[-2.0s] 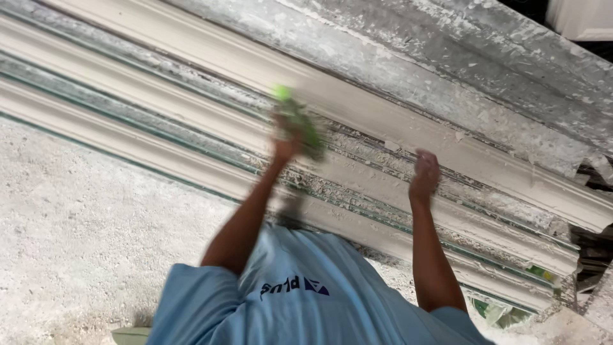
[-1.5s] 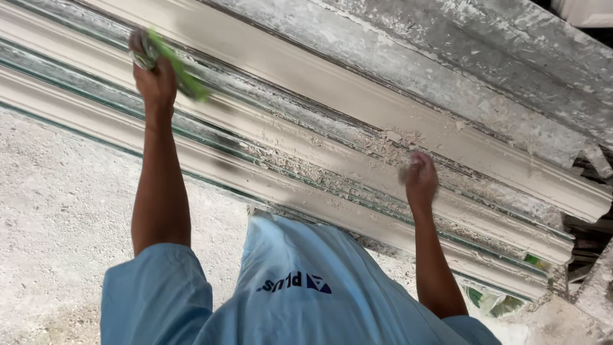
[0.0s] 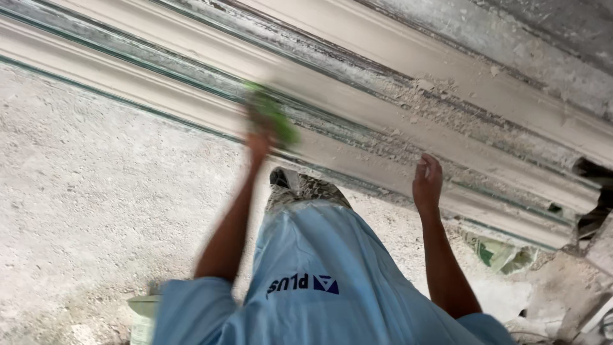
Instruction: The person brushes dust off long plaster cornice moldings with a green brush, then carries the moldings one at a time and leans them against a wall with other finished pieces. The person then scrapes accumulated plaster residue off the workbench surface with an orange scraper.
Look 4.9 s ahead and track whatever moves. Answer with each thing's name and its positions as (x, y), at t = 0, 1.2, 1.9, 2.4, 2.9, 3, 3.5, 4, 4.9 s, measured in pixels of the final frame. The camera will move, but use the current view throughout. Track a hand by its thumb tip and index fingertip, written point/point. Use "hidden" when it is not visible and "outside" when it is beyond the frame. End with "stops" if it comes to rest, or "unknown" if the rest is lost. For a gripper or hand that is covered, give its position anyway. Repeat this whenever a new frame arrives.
green hand brush: (269, 116) (249, 117) (412, 207) (464, 255) (468, 238) (480, 254) (395, 171) (352, 121) (377, 139)
left hand: (264, 103)/(250, 75) (232, 123)/(219, 95) (402, 216)/(398, 193) (457, 249)/(468, 226) (461, 235)/(461, 215) (472, 245)/(471, 218) (398, 161)/(375, 139) (354, 123)/(332, 97) (373, 135)/(348, 112)
right hand: (419, 157)/(422, 150) (420, 222)/(418, 217) (482, 224)/(459, 215) (499, 228)/(471, 218) (497, 234)/(466, 228) (508, 231)/(473, 224) (486, 227)/(475, 224) (496, 212)/(491, 213) (498, 173)/(507, 160)

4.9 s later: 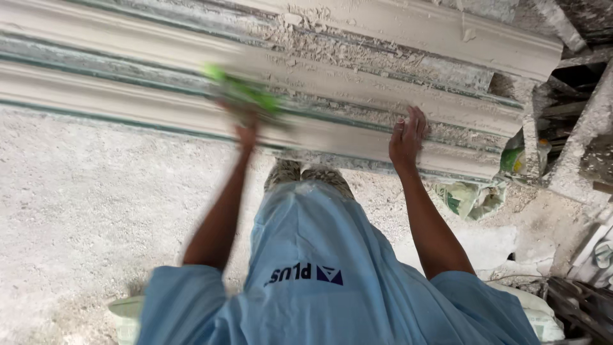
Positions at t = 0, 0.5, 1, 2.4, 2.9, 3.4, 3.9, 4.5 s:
green hand brush: (245, 94) (172, 36) (311, 43) outside (402, 28) outside outside outside
left hand: (237, 89)/(199, 67) (177, 47)/(133, 9) (301, 39)/outside outside (402, 24)/outside outside outside outside
right hand: (400, 112)/(408, 96) (403, 115)/(415, 93) (405, 118)/(419, 92) (450, 88)/(470, 71) (442, 72)/(461, 52) (443, 66)/(460, 48) (444, 67)/(461, 47) (446, 60)/(465, 40)

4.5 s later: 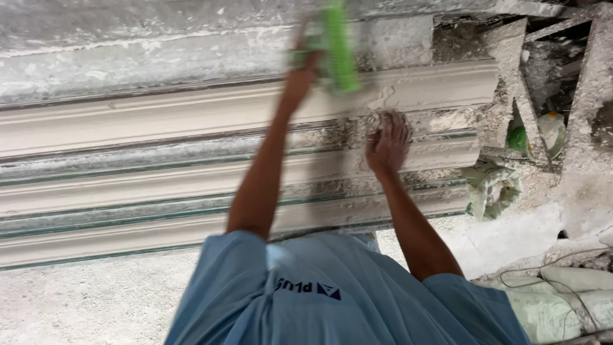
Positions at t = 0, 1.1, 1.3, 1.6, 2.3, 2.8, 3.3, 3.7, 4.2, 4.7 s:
green hand brush: (331, 50) (347, 78) (482, 82) (312, 80) (378, 109) (402, 139) (320, 157) (286, 146) (388, 170) (357, 204)
left hand: (318, 37)/outside (338, 52)/(304, 33) (474, 55)/(457, 26) (306, 83)/(277, 62) (374, 112)/(352, 84) (386, 123)/(367, 98) (307, 147)/(280, 131) (279, 152)/(252, 132) (380, 167)/(363, 140) (349, 197)/(318, 178)
right hand: (373, 119)/(385, 97) (494, 29)/(496, 16) (508, 41)/(500, 29) (506, 109)/(498, 116) (500, 101)/(488, 104) (467, 104)/(463, 98) (479, 133)/(477, 125) (477, 131)/(484, 115) (417, 159)/(416, 144) (431, 190)/(440, 171)

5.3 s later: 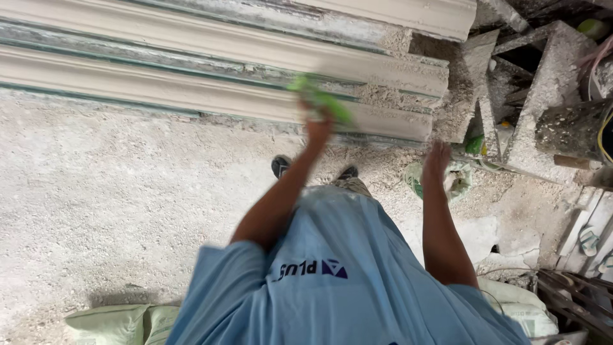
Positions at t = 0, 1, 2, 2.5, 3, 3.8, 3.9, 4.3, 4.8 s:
green hand brush: (320, 101) (370, 133) (408, 120) (294, 79) (364, 75) (309, 21) (332, 45) (437, 67) (406, 45)
left hand: (322, 86)/(293, 58) (360, 138)/(356, 114) (405, 97)/(395, 77) (306, 64)/(273, 36) (360, 77)/(337, 44) (303, 18)/outside (340, 25)/(303, 1) (450, 51)/(445, 14) (414, 34)/(395, 2)
right hand: (437, 127)/(439, 132) (435, 130)/(410, 130) (455, 110)/(435, 111) (470, 100)/(454, 101) (459, 87)/(457, 84) (452, 91)/(451, 93) (450, 94)/(443, 98) (469, 58)/(463, 61) (457, 59)/(442, 65)

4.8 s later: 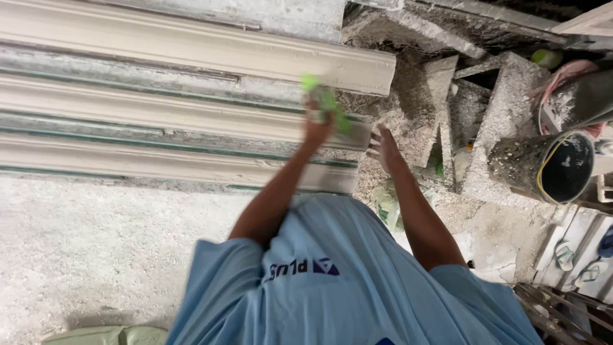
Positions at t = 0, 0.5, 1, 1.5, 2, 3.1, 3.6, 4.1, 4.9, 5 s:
green hand brush: (326, 103) (234, 106) (349, 100) (343, 69) (230, 19) (356, 144) (257, 165) (242, 231) (28, 274) (20, 264)
left hand: (332, 93)/(309, 64) (246, 103)/(212, 88) (349, 96)/(331, 64) (365, 77)/(352, 35) (240, 8)/outside (356, 132)/(360, 105) (249, 172)/(246, 147) (233, 239)/(232, 229) (24, 284)/(25, 273) (14, 273)/(13, 261)
right hand: (379, 114)/(373, 113) (401, 122)/(398, 125) (422, 111)/(419, 112) (406, 77)/(393, 82) (426, 81)/(422, 87) (371, 105)/(374, 101) (330, 167)/(334, 177) (280, 203)/(254, 216) (76, 234)/(81, 220) (78, 211)/(86, 197)

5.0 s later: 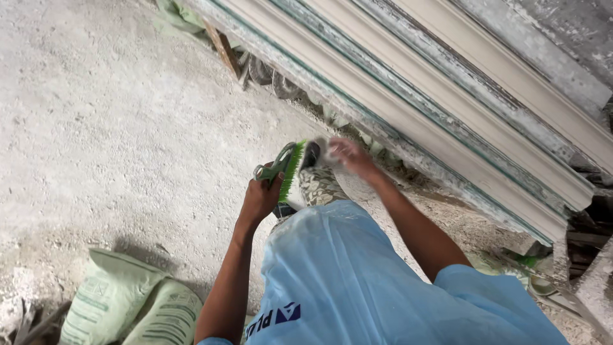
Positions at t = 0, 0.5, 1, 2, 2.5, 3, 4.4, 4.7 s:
green hand brush: (286, 169) (287, 48) (246, 3) outside hidden hidden hidden hidden
left hand: (281, 174)/(280, 163) (280, 60)/(282, 48) (243, 20)/(241, 6) outside outside outside outside outside
right hand: (332, 149)/(330, 142) outside outside outside unknown

